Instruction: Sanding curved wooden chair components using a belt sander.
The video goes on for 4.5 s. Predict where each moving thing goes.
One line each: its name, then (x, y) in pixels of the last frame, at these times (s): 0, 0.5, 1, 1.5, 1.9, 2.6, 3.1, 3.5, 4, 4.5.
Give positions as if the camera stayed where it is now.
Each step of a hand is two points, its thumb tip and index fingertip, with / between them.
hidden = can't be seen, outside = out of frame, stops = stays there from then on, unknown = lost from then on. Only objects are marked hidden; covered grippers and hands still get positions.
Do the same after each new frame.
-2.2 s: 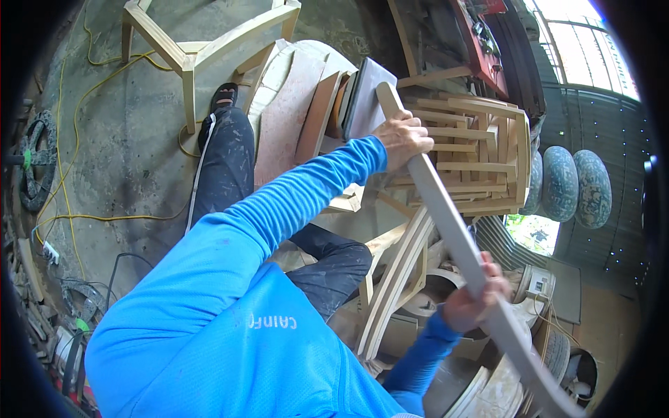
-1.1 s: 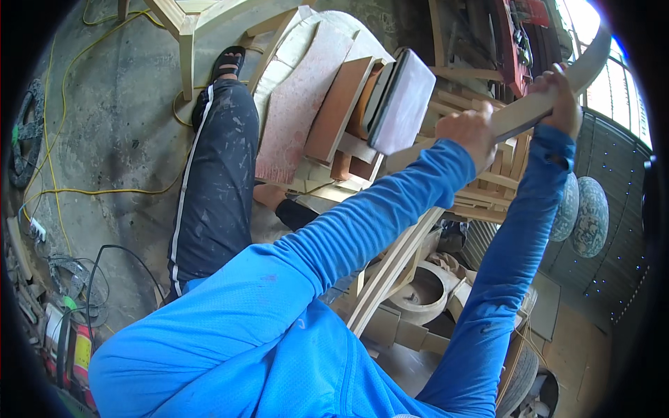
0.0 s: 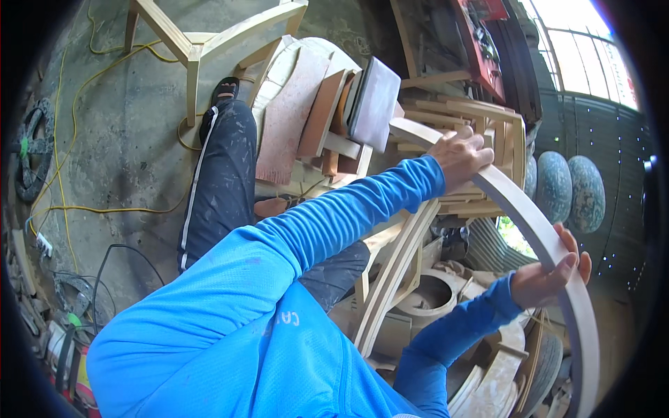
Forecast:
long curved wooden chair rail: (538, 232) (516, 260) (422, 229) (409, 230) (458, 313) (402, 288) (400, 267) (382, 206) (468, 260) (517, 213)
left hand: (480, 171)/(485, 164) (459, 179)/(463, 168) (411, 153)/(431, 144) (397, 144)/(423, 134) (410, 257)/(427, 245) (443, 233)/(463, 192) (411, 204)/(406, 194) (408, 141)/(406, 127) (458, 213)/(437, 180) (484, 160)/(459, 142)
right hand: (572, 257)/(587, 250) (526, 284)/(544, 274) (403, 258)/(427, 258) (393, 244)/(419, 239) (470, 352)/(492, 328) (370, 330)/(400, 307) (383, 325)/(407, 301) (362, 246)/(391, 227) (470, 332)/(489, 284) (541, 284)/(544, 233)

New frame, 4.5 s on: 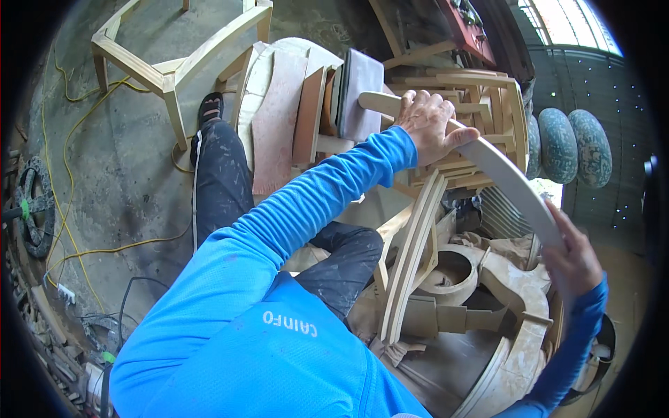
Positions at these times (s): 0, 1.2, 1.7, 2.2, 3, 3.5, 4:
long curved wooden chair rail: (517, 188) (513, 238) (555, 114) (544, 152) (526, 220) (528, 175) (440, 226)
left hand: (476, 139)/(447, 120) (451, 153)/(455, 136) (472, 123)/(464, 102) (461, 100)/(452, 86) (457, 169)/(463, 158) (461, 145)/(460, 134) (391, 135)/(410, 120)
right hand: (550, 258)/(548, 204) (520, 257)/(532, 241) (592, 121)/(586, 107) (573, 184)/(566, 170) (579, 253)/(588, 230) (600, 206)/(604, 182) (438, 243)/(454, 237)

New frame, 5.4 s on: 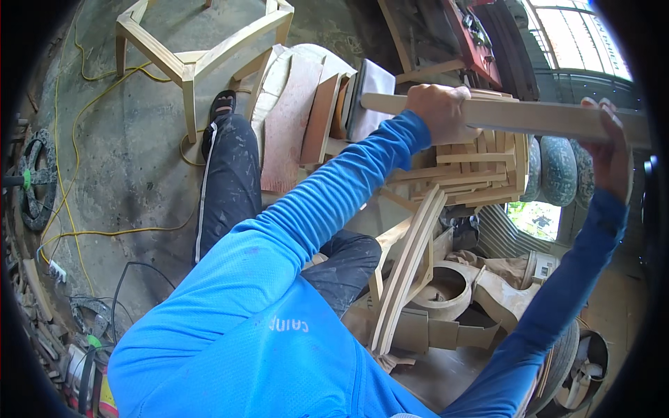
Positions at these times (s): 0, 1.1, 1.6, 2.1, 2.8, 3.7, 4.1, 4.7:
long curved wooden chair rail: (544, 118) (452, 234) (444, 254) (434, 267) (460, 267) (414, 284) (406, 296) (407, 274)
left hand: (476, 123)/(461, 106) (475, 178)/(482, 123) (487, 233)/(486, 173) (434, 190)/(426, 156) (429, 190)/(416, 181) (392, 251)/(403, 216) (375, 242)/(388, 233) (390, 160)/(392, 128)
right hand: (606, 112)/(593, 99) (444, 297)/(437, 292) (439, 304)/(438, 293) (451, 325)/(455, 312) (483, 303)/(495, 297) (409, 310)/(425, 304) (420, 341)/(435, 324) (448, 412)/(441, 414)

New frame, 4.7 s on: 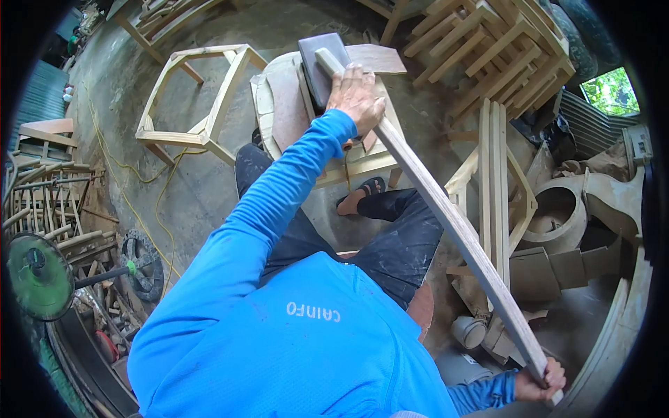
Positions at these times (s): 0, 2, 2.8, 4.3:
long curved wooden chair rail: (444, 207) (368, 127) (367, 117) (352, 107)
left hand: (381, 101)/(366, 74) (322, 23)/(316, 2) (324, 14)/outside (319, 19)/outside
right hand: (554, 386)/(548, 389) (442, 292)/(451, 272) (373, 145)/(382, 125) (395, 201)/(402, 178)

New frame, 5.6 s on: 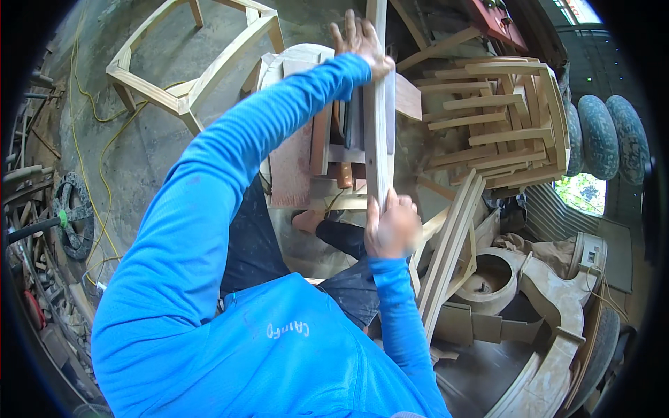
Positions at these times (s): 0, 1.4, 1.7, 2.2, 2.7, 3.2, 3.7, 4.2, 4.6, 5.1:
long curved wooden chair rail: (376, 120) (382, 100) (389, 184) (401, 236) (386, 91) (374, 48) (366, 163) (353, 197) (382, 278) (385, 230)
left hand: (387, 59)/(363, 18) (388, 28)/outside (393, 104)/(386, 61) (407, 189)/(401, 141) (393, 47)/(386, 10) (386, 35)/outside (375, 226)/(364, 167) (366, 205)/(352, 194) (380, 207)/(383, 163) (389, 143)/(389, 104)
right hand: (372, 202)/(389, 185) (381, 203)/(400, 192) (398, 323)/(417, 304) (416, 382)/(430, 365) (392, 193)/(406, 177) (377, 115)/(394, 103) (390, 323)/(403, 307) (373, 341)/(395, 321) (393, 384)/(411, 367) (400, 343)/(417, 322)

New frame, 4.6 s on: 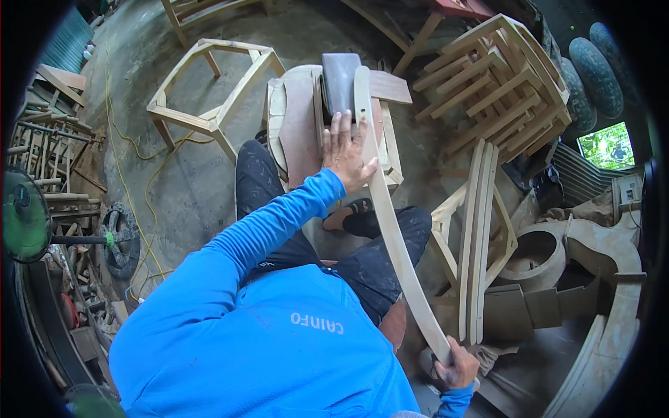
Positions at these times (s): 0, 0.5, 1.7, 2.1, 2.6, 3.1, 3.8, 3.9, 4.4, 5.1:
long curved wooden chair rail: (387, 222) (381, 179) (412, 206) (440, 257) (400, 150) (353, 68) (442, 239) (436, 227) (378, 116) (377, 122)
left hand: (370, 158)/(356, 117) (366, 110)/(359, 83) (391, 202)/(407, 187) (418, 249)/(437, 232) (395, 106)/(384, 101) (361, 57)/(353, 49) (433, 176)/(417, 159) (427, 162)/(412, 146) (383, 91)/(374, 85) (376, 145)/(385, 122)
right hand: (435, 363)/(451, 338) (431, 306)/(443, 275) (468, 331)/(481, 296) (540, 413)/(562, 379) (459, 258)/(475, 246) (365, 115)/(372, 103) outside/(499, 414) outside/(496, 407) (403, 201)/(408, 192) (402, 215)/(401, 202)

